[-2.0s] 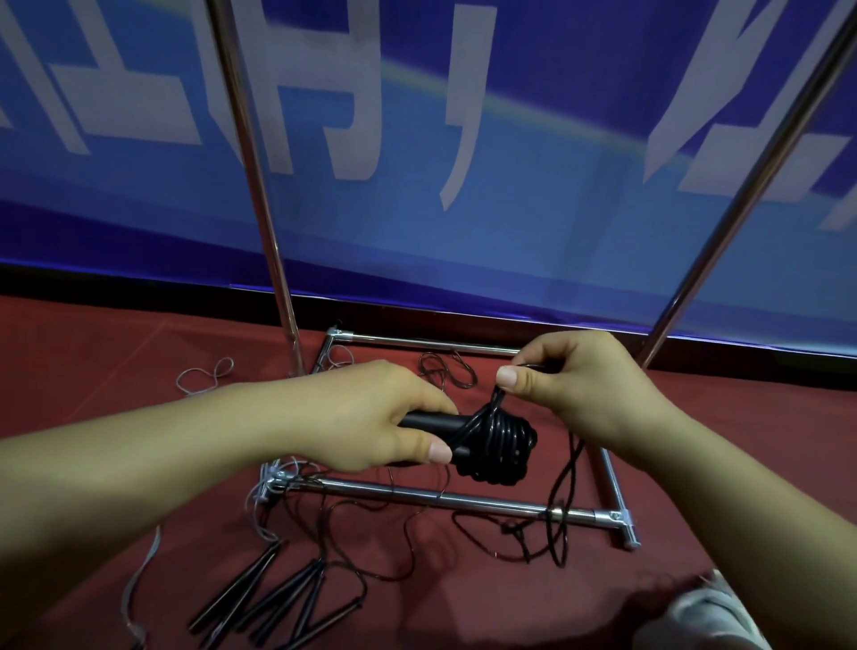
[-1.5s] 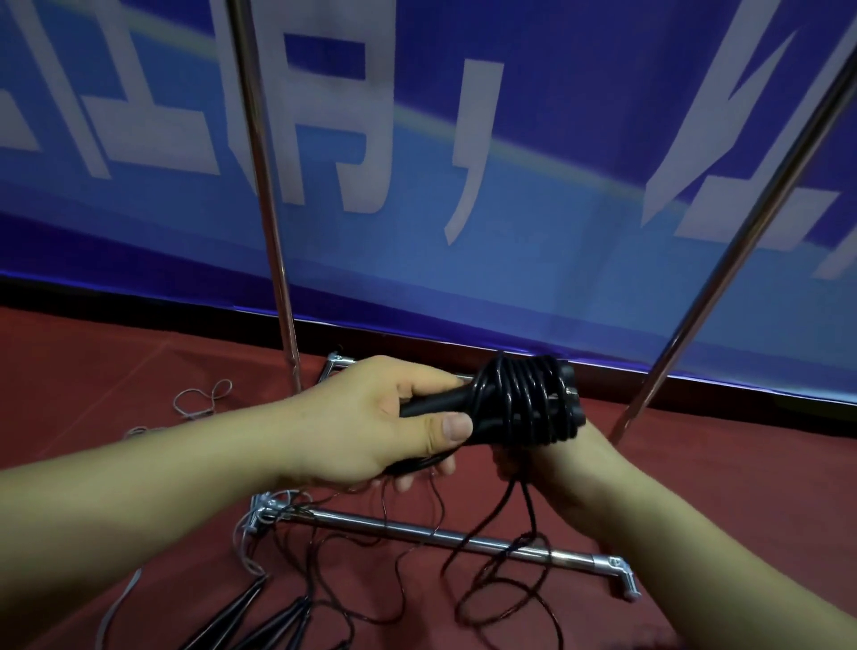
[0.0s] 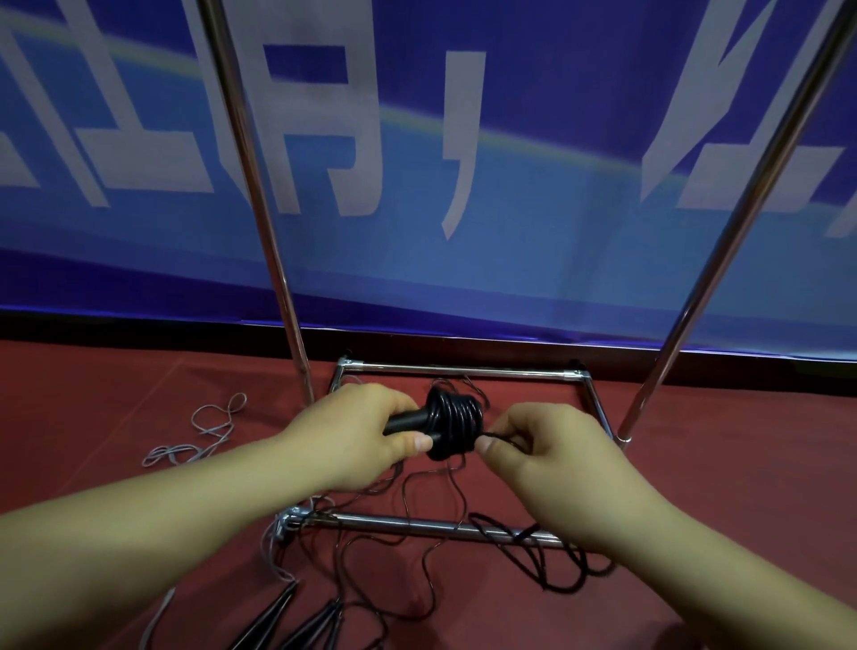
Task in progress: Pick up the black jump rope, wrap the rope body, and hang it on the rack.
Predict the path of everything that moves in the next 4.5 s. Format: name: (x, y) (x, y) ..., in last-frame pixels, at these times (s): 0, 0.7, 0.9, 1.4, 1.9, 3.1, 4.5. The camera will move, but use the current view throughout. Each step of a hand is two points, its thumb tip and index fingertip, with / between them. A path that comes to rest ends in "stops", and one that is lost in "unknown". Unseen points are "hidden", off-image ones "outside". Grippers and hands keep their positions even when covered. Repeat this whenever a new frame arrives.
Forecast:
black jump rope: (445, 423) (473, 493) (474, 521) (534, 494) (462, 344) (447, 445) (512, 409)
left hand: (433, 437)/(422, 434) (452, 502)/(463, 484) (448, 523)/(459, 505) (492, 507)/(511, 493) (445, 366)/(434, 379) (429, 454)/(419, 448) (478, 427)/(484, 439)
right hand: (479, 431)/(492, 455) (494, 443)/(509, 453) (488, 453)/(495, 454) (512, 425)/(530, 457) (487, 412)/(490, 462) (480, 463)/(486, 478) (497, 446)/(498, 454)

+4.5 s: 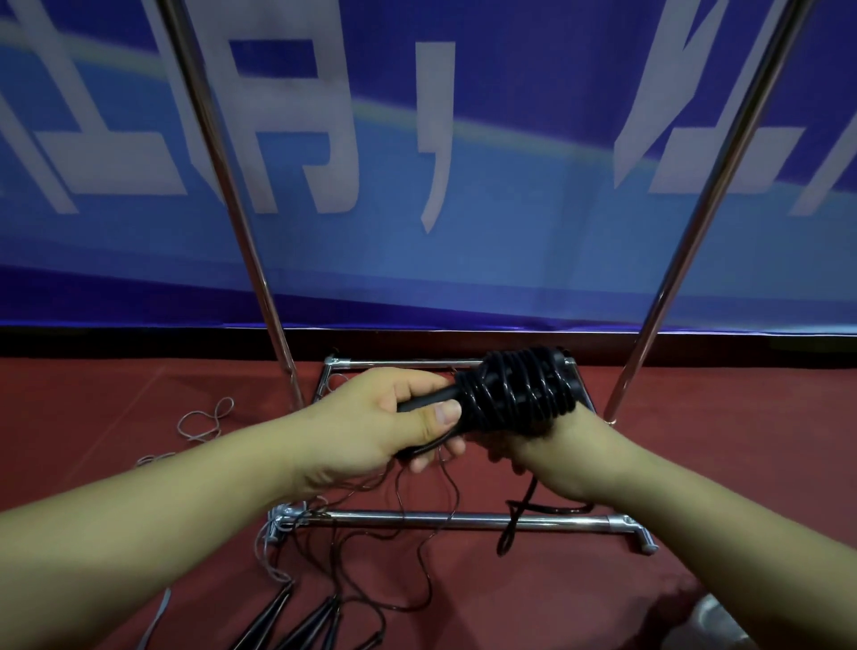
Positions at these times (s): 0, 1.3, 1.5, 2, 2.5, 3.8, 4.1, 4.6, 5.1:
black jump rope: (493, 394) (399, 334) (348, 326) (428, 338) (426, 326) (455, 469) (462, 477) (474, 516) (522, 512)
left hand: (459, 412)/(467, 424) (393, 353)/(411, 364) (346, 345)/(353, 355) (408, 360)/(406, 369) (410, 350)/(413, 354) (426, 469)/(429, 463) (426, 477)/(436, 474) (438, 517)/(427, 503) (467, 509)/(467, 502)
right hand: (481, 432)/(482, 439) (442, 455)/(464, 475) (458, 462)/(460, 469) (462, 397)/(450, 399) (455, 461)/(442, 444) (465, 398)/(466, 422) (471, 407)/(474, 432) (464, 428)/(476, 424) (473, 425)/(481, 425)

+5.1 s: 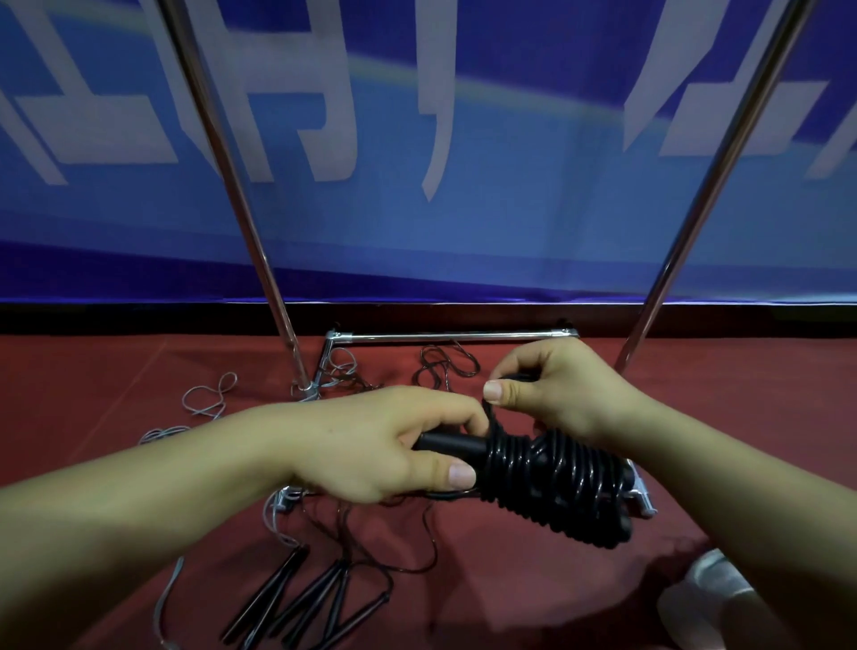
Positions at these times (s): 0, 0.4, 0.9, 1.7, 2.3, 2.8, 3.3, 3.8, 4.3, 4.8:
black jump rope: (529, 476) (491, 333) (439, 335) (448, 372) (472, 458) (501, 495) (525, 341) (467, 330) (461, 343) (443, 376)
left hand: (475, 473)/(474, 466) (454, 359)/(450, 365) (419, 347)/(408, 362) (425, 387)/(408, 379) (442, 450)/(437, 440) (460, 473)/(459, 467) (473, 355)/(469, 375) (437, 328)/(421, 355) (438, 340)/(416, 354) (435, 375)/(405, 376)
right hand: (479, 392)/(487, 392) (476, 376)/(486, 402) (438, 401)/(454, 428) (471, 402)/(486, 424) (462, 420)/(486, 435) (474, 417)/(485, 422) (473, 384)/(467, 395) (432, 401)/(418, 412) (443, 404)/(457, 444) (462, 403)/(456, 398)

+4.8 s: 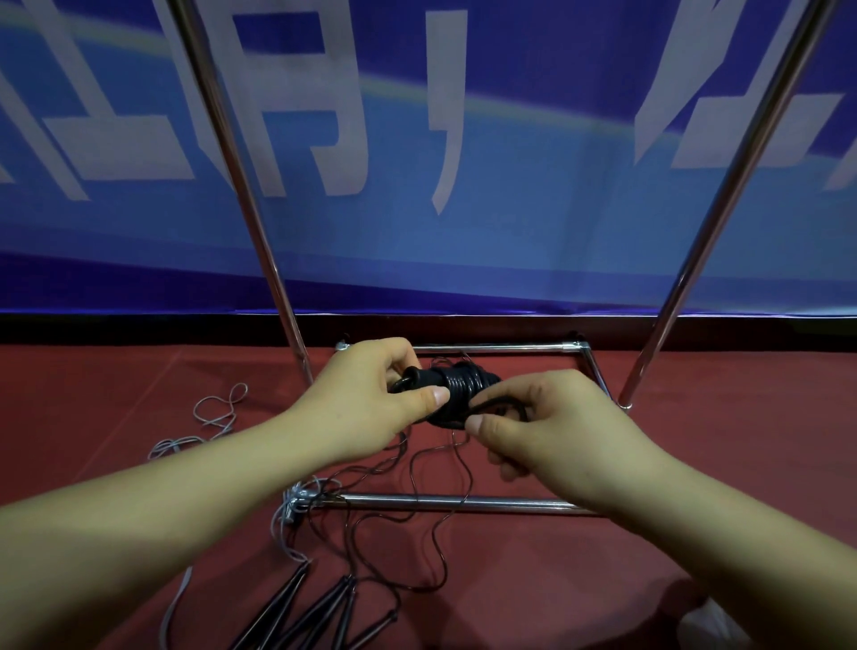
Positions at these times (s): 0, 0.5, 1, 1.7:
black jump rope: (453, 391) (476, 439) (495, 479) (519, 484)
left hand: (445, 390)/(414, 391) (466, 422)/(446, 423) (466, 450)/(460, 452) (462, 441)/(473, 447)
right hand: (472, 420)/(466, 414) (465, 396)/(495, 427) (461, 413)/(498, 429) (483, 382)/(507, 425)

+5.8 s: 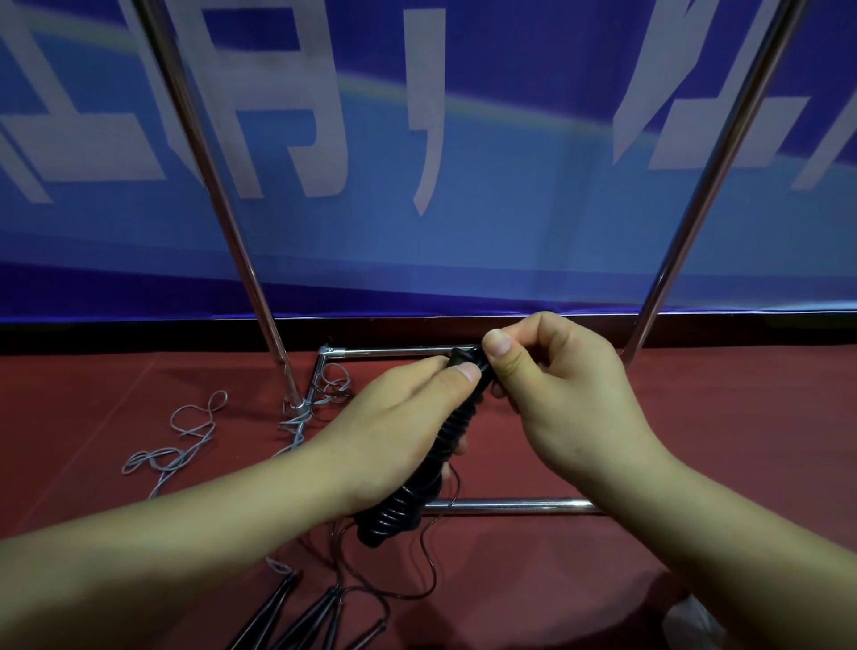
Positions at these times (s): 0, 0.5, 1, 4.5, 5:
right hand: (484, 327)/(492, 357) (480, 335)/(459, 338) (478, 329)/(487, 370) (473, 323)/(481, 362) (481, 329)/(472, 358)

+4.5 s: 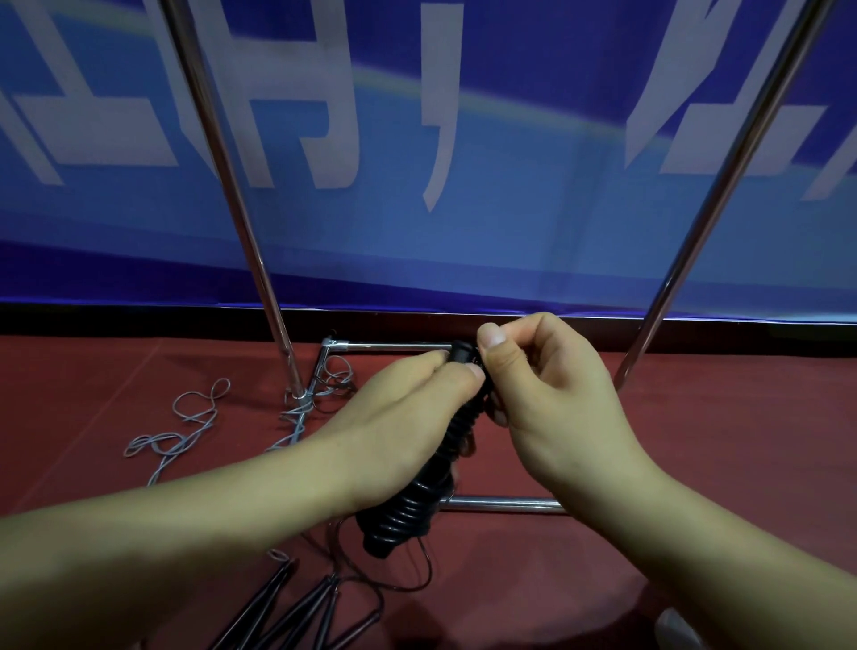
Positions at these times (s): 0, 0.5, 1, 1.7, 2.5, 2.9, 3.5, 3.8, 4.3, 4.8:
black jump rope: (434, 458) (433, 443) (433, 384) (443, 379) (429, 371) (428, 374) (441, 396) (451, 405) (457, 420) (448, 448)
left hand: (493, 361)/(517, 383) (475, 350)/(498, 396) (496, 389)/(461, 384) (503, 379)/(485, 377) (470, 367)/(470, 384) (478, 370)/(459, 399) (494, 398)/(444, 402) (508, 413)/(448, 411) (517, 451)/(466, 415) (525, 419)/(516, 398)
right hand: (483, 319)/(489, 357) (491, 325)/(481, 353) (508, 313)/(497, 348) (509, 357)/(484, 324) (482, 356)/(475, 331) (482, 367)/(488, 351) (499, 342)/(510, 370) (502, 379)/(497, 389) (517, 379)/(508, 383) (523, 379)/(518, 388)

